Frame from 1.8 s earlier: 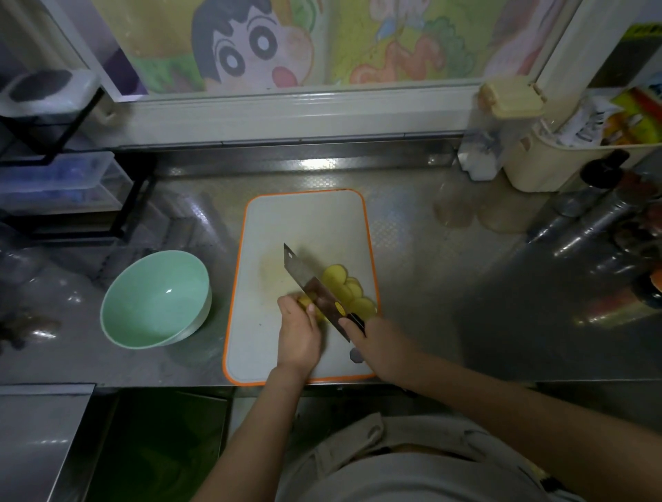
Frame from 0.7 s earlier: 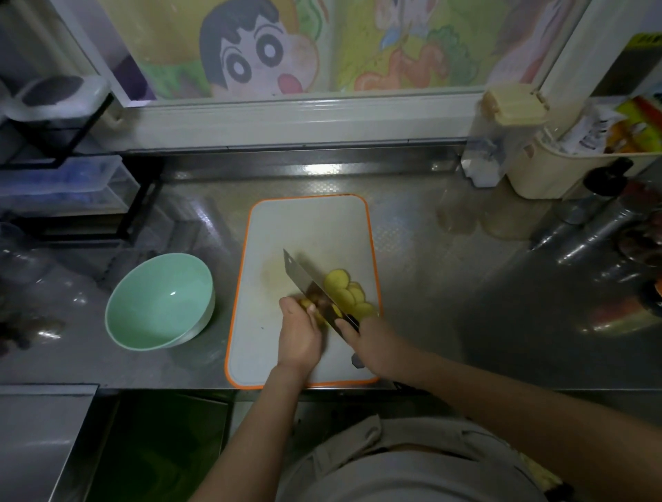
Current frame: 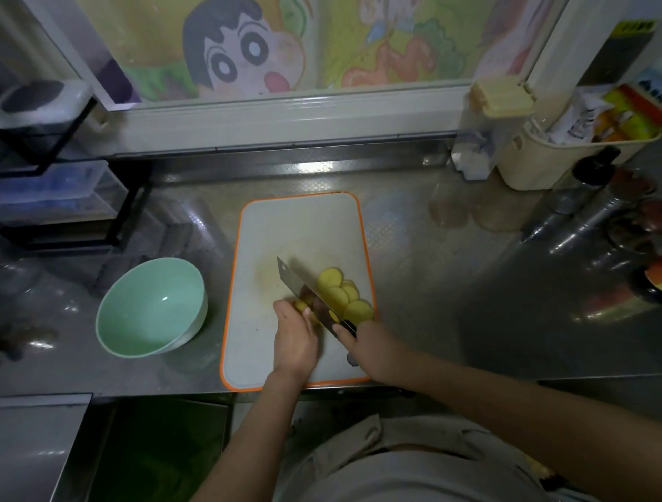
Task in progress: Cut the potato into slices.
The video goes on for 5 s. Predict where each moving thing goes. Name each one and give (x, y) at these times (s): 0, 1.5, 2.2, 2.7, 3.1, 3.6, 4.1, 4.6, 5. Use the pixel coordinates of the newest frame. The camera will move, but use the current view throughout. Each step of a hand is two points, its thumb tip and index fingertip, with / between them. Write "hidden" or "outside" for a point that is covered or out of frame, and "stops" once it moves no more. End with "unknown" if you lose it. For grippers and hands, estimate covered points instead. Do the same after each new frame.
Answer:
cleaver with black handle: (316, 303) (317, 303) (303, 293) (322, 309) (328, 315) (325, 318) (319, 315) (304, 301) (308, 296)
right hand: (338, 325)/(361, 350) (336, 315)/(354, 340) (316, 306)/(334, 331) (340, 328)/(357, 354) (345, 332)/(360, 360) (340, 336)/(351, 352) (337, 333)/(355, 352) (321, 324)/(333, 347) (325, 311)/(329, 305)

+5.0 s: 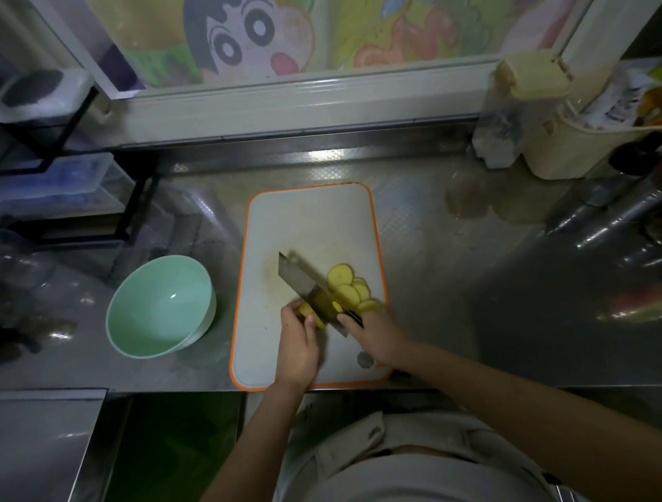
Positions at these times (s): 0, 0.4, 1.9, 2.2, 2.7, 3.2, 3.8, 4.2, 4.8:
cleaver with black handle: (318, 296) (324, 295) (312, 294) (327, 306) (309, 292) (324, 303) (321, 306) (308, 295) (318, 304)
left hand: (309, 311)/(306, 303) (313, 312)/(301, 301) (316, 314)/(311, 309) (320, 314)/(314, 307) (319, 314)/(312, 315) (316, 309)/(310, 312) stops
right hand: (335, 312)/(339, 305) (347, 314)/(351, 324) (327, 314)/(350, 346) (346, 332)/(368, 362) (324, 310)/(343, 336) (338, 314)/(356, 339) (335, 325)/(362, 356) (331, 318)/(339, 345) (340, 335)/(352, 320)

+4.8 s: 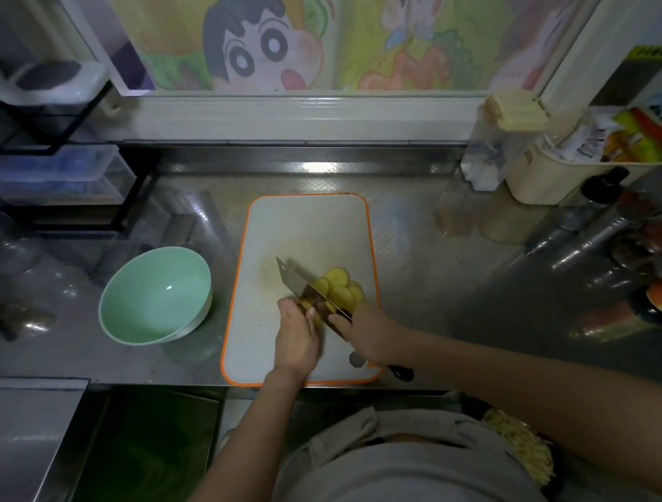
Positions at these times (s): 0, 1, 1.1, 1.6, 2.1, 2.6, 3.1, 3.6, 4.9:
cleaver with black handle: (317, 300) (301, 297) (304, 297) (310, 278) (324, 280) (366, 270) (370, 268) (357, 267) (332, 279)
potato (cut down to its end piece): (307, 307) (302, 312) (300, 312) (294, 325) hidden hidden hidden (324, 299) (317, 282)
left hand: (311, 306)/(305, 307) (309, 313)/(304, 311) (306, 312)/(302, 309) (281, 335)/(283, 314) (304, 277)/(323, 277) (330, 309)/(326, 290) (330, 315)/(329, 294) (306, 309)/(314, 293) (311, 334)/(297, 298)
right hand: (337, 331)/(348, 318) (319, 322)/(335, 346) (322, 320)/(339, 343) (329, 301)/(344, 324) (348, 293)/(364, 322) (380, 280)/(385, 313) (382, 285)/(387, 314) (369, 289)/(376, 315) (349, 303)/(364, 327)

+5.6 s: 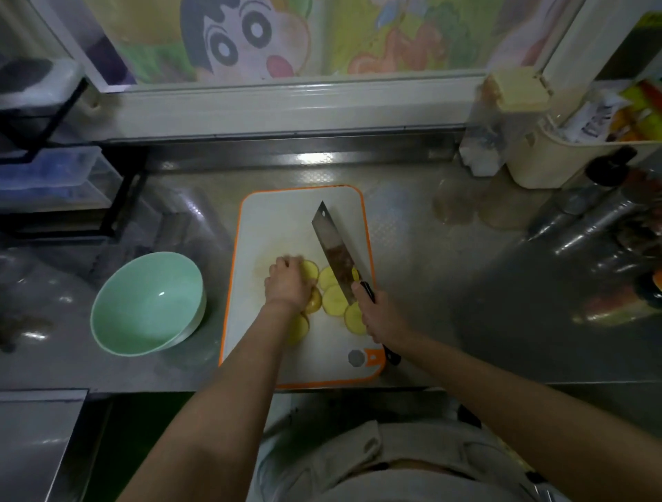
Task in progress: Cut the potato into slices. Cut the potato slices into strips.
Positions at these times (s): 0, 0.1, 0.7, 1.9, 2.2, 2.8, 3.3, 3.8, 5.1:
cleaver with black handle: (341, 262) (340, 260) (328, 266) (302, 283) (289, 292) (300, 283) (293, 292) (292, 284) (284, 290)
small stack of potato slices: (297, 328) (297, 328) (297, 328) (277, 314) (277, 316) (278, 312) stops
round potato slice: (307, 271) (308, 272) (293, 304) hidden hidden hidden hidden hidden hidden
left hand: (314, 277)/(297, 256) (313, 277)/(295, 259) (285, 291)/(287, 293) (294, 330)/(270, 284) (292, 331)/(272, 294) (291, 329)/(263, 298) (297, 325)/(268, 306) (283, 304)/(273, 293) (281, 309)/(279, 305)
right hand: (353, 282)/(363, 310) (352, 280)/(362, 310) (344, 288)/(359, 317) (322, 301)/(333, 319) (309, 310)/(316, 322) (320, 307)/(334, 333) (308, 319)/(325, 342) (313, 308)/(322, 330) (326, 314)/(327, 287)

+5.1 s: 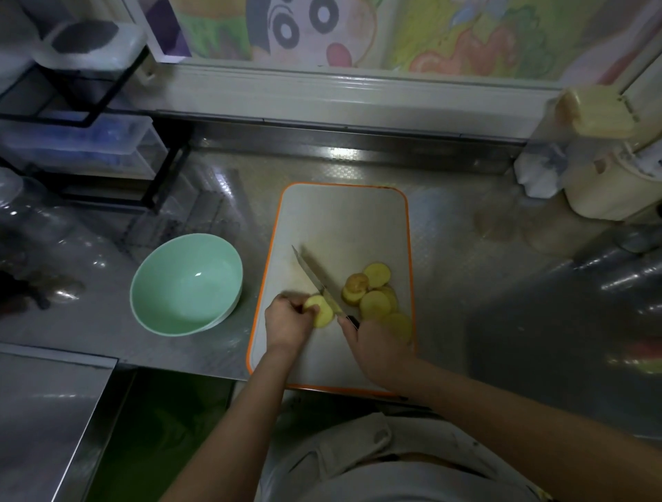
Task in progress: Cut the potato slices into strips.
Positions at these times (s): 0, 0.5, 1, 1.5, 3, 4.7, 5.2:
right hand: (365, 322)/(367, 294) (333, 310)/(343, 334) (349, 299)/(358, 317) (349, 310)/(364, 339) (335, 308)/(346, 327) unknown

